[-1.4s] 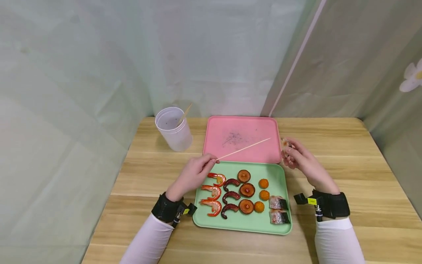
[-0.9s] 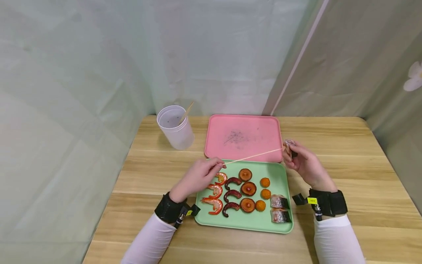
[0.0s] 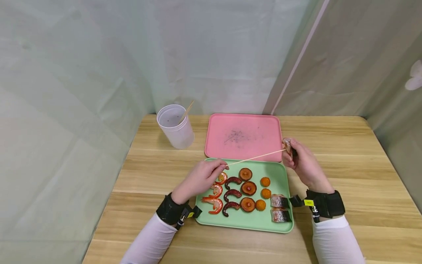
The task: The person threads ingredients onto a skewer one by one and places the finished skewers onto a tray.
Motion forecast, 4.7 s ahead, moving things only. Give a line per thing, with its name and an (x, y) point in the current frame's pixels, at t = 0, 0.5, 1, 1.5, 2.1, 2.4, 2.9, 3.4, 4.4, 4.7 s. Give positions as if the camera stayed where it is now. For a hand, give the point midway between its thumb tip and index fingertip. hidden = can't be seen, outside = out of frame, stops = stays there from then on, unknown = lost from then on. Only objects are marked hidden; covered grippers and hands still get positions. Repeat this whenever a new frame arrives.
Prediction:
wooden skewer: (255, 158) (256, 157) (257, 158) (256, 157) (256, 157) (255, 157) (257, 158) (258, 157) (266, 160) (267, 162)
silver-skinned fish piece: (289, 149) (289, 147) (289, 146) (290, 146) (289, 146) (289, 146) (289, 146) (286, 147) (244, 168) (240, 170)
left hand: (220, 169) (219, 168) (220, 169) (220, 169) (220, 170) (220, 170) (220, 170) (220, 170) (228, 176) (229, 177)
right hand: (283, 146) (282, 145) (283, 143) (282, 143) (281, 142) (282, 143) (282, 143) (279, 144) (239, 171) (237, 176)

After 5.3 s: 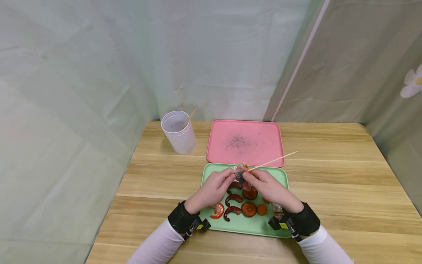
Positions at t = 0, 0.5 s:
wooden skewer: (266, 164) (253, 152)
silver-skinned fish piece: (241, 172) (232, 163)
left hand: (230, 179) (219, 172)
right hand: (237, 179) (247, 171)

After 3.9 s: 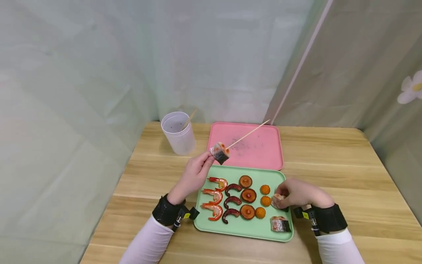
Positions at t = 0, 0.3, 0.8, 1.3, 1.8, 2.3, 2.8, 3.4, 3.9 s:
wooden skewer: (240, 139) (239, 138) (239, 140) (243, 146) (249, 155) (250, 156) stops
silver-skinned fish piece: (220, 153) (219, 152) (219, 153) (222, 157) (227, 162) stops
silver-skinned fish piece: (280, 202) (280, 197) (285, 171) (288, 145) (289, 143) (285, 144) (284, 144) (274, 147) (259, 154)
left hand: (208, 160) (207, 160) (207, 160) (210, 165) (213, 170) stops
right hand: (271, 205) (270, 200) (275, 170) (284, 146) (284, 142) (282, 144) (279, 144) (265, 148) (250, 159)

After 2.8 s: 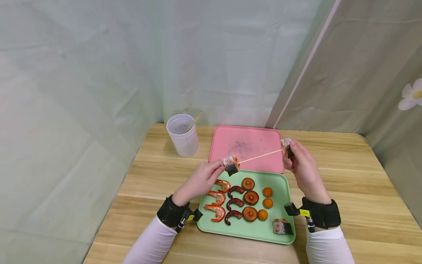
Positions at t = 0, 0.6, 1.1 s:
silver-skinned fish piece: (287, 147) (277, 150) (262, 156)
right hand: (282, 147) (269, 150) (253, 162)

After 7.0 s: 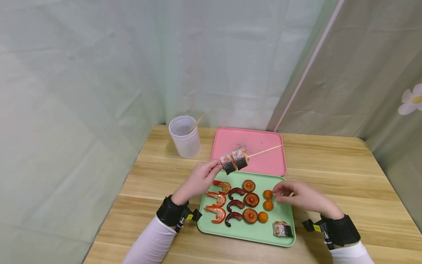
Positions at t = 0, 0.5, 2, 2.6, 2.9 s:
silver-skinned fish piece: (282, 230) (280, 229) (284, 200) (282, 162) (288, 146)
right hand: (268, 197) (272, 228) (272, 205) (273, 158) (284, 142)

